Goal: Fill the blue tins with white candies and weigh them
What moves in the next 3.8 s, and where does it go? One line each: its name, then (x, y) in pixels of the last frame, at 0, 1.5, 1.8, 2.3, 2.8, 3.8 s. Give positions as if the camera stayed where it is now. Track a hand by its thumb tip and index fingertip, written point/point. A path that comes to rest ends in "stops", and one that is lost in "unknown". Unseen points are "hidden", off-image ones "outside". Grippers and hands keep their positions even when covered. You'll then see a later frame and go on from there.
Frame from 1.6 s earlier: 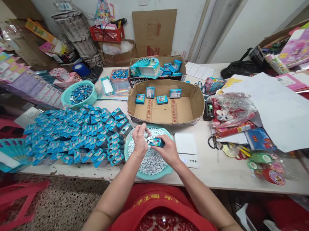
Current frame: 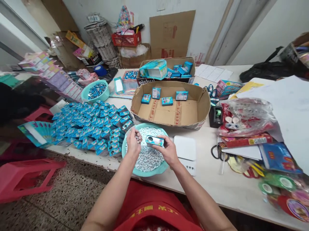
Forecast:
blue candy tin: (155, 141) hidden (189, 146) stops
blue candy tin: (167, 101) (193, 138) (227, 173) (199, 168) (206, 178) (186, 162)
left hand: (136, 126)/(138, 133) (182, 140)/(186, 127) (153, 137)/(152, 136) (157, 138)/(154, 137) (152, 135)/(152, 136) (143, 128)/(144, 131)
right hand: (153, 145)/(157, 137) (202, 140)/(210, 132) (227, 172)/(241, 169) (197, 166)/(205, 162) (215, 180)/(212, 179) (186, 160)/(188, 152)

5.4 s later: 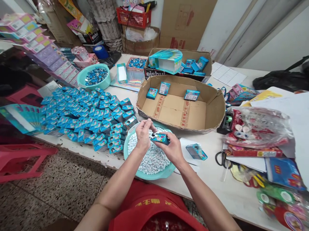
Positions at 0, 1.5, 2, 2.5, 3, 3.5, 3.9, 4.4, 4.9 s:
blue candy tin: (196, 152) (196, 152) (196, 152) (196, 152) (196, 152) (196, 152) (196, 152) (201, 153) (112, 148)
blue candy tin: (160, 139) (169, 142) (161, 143) (159, 141) (156, 141) (155, 142) (161, 145) (209, 182) (197, 155)
left hand: (151, 119)/(152, 125) (156, 133)/(155, 136) (152, 124)/(151, 128) (150, 119)/(151, 128) (149, 119)/(152, 129) (148, 119)/(151, 128) (150, 119)/(149, 127) (194, 151)/(202, 150) (115, 152)/(113, 144)
right hand: (155, 141)/(159, 134) (163, 144)/(168, 137) (158, 145)/(160, 138) (156, 144)/(158, 136) (153, 143)/(156, 136) (152, 143)/(156, 136) (160, 150)/(166, 143) (210, 183)/(214, 179) (196, 155)/(204, 151)

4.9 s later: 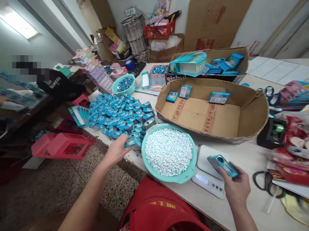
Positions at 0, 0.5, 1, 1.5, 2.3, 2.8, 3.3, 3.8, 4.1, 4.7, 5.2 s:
blue candy tin: (133, 142) (134, 152) stops
blue candy tin: (223, 167) (222, 164) (222, 164) (223, 160) (193, 151) (221, 160) (221, 160) (221, 160) (221, 160) (217, 156) (181, 148)
left hand: (134, 146)/(134, 140) (136, 154)/(129, 146) (167, 143)/(167, 140) (167, 130)/(166, 136) (173, 126)/(177, 131) (162, 130)/(160, 133) (185, 134)/(180, 132) (218, 149)/(218, 142) (179, 139)/(178, 138) (171, 132)/(169, 136) (171, 141)/(178, 143)
right hand: (219, 166)/(233, 165) (250, 182)/(260, 182) (236, 179)/(245, 177) (219, 162)/(228, 159) (194, 155)/(199, 149) (225, 166)/(237, 162) (268, 203)/(274, 204) (270, 212)/(273, 212) (236, 184)/(246, 180) (216, 159)/(221, 154) (179, 150)/(181, 143)

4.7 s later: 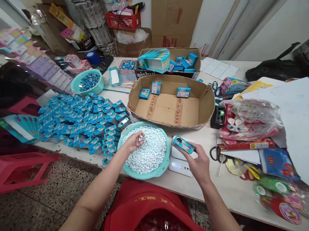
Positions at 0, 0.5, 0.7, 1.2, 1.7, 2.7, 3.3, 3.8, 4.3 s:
blue candy tin: (183, 145) (155, 145) (154, 143) (153, 139) (150, 127) (120, 98) stops
blue candy tin: (145, 94) (145, 94) (145, 94) (145, 94) (145, 94) (144, 95) (179, 124) (213, 153) (168, 154)
left hand: (144, 131)/(144, 135) (144, 141)/(151, 141) (144, 140)/(150, 140) (145, 135)/(146, 139) (137, 133)/(138, 123) (118, 99)/(119, 95) (142, 135)/(142, 130) (153, 135)/(150, 137) unknown
right hand: (183, 149)/(186, 143) (153, 147)/(154, 140) (152, 145)/(152, 138) (150, 141)/(151, 134) (148, 130)/(151, 124) (139, 97)/(146, 93) (177, 122)/(180, 118) (235, 148)/(211, 137) (167, 149)/(169, 145)

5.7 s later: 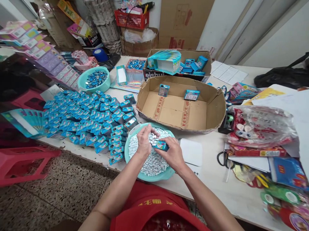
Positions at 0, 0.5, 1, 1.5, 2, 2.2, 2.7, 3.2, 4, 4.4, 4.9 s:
blue candy tin: (161, 146) (159, 142) (159, 142) (169, 142) (170, 143) (161, 146) (159, 145) (159, 145) (162, 143) (162, 142) (200, 150)
left hand: (150, 123)/(152, 130) (150, 123)/(153, 132) (153, 126)/(155, 129) (159, 137)/(159, 135) (153, 130)/(153, 135) (149, 128)/(150, 133) (150, 124)/(150, 129) (152, 124)/(150, 127) (151, 122)/(148, 128) (155, 120)/(152, 125) (161, 100)/(162, 94)
right hand: (156, 146)/(158, 141) (155, 144)/(158, 139) (155, 144)/(158, 138) (166, 146)/(169, 139) (167, 145)/(171, 140) (159, 148)/(162, 142) (156, 147)/(158, 141) (155, 146)/(158, 139) (160, 146)/(163, 138) (159, 144)/(162, 137) (200, 149)/(204, 149)

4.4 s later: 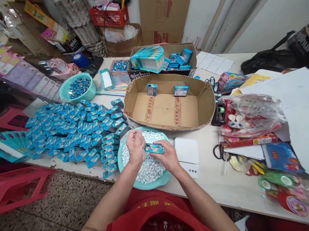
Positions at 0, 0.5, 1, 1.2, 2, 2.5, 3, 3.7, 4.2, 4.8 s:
blue candy tin: (154, 149) (195, 150) (194, 148) stops
blue candy tin: (152, 90) (152, 90) (161, 98) (177, 129) (201, 175) (153, 159) (149, 156) (153, 155) (150, 157) (153, 157)
left hand: (141, 130)/(139, 135) (148, 103)/(149, 96) (158, 102)/(159, 100) (164, 130)/(164, 125) (151, 140)/(148, 140) (140, 138)/(142, 139) (139, 135)/(140, 139) (144, 135)/(143, 139) (144, 137)/(143, 138) (147, 139)/(147, 140)
right hand: (150, 153)/(152, 144) (194, 150)/(198, 148) (197, 141)/(208, 133) (178, 136)/(183, 123) (202, 169)/(203, 160) (150, 162)/(153, 155) (143, 158)/(148, 152) (146, 157)/(151, 151) stops

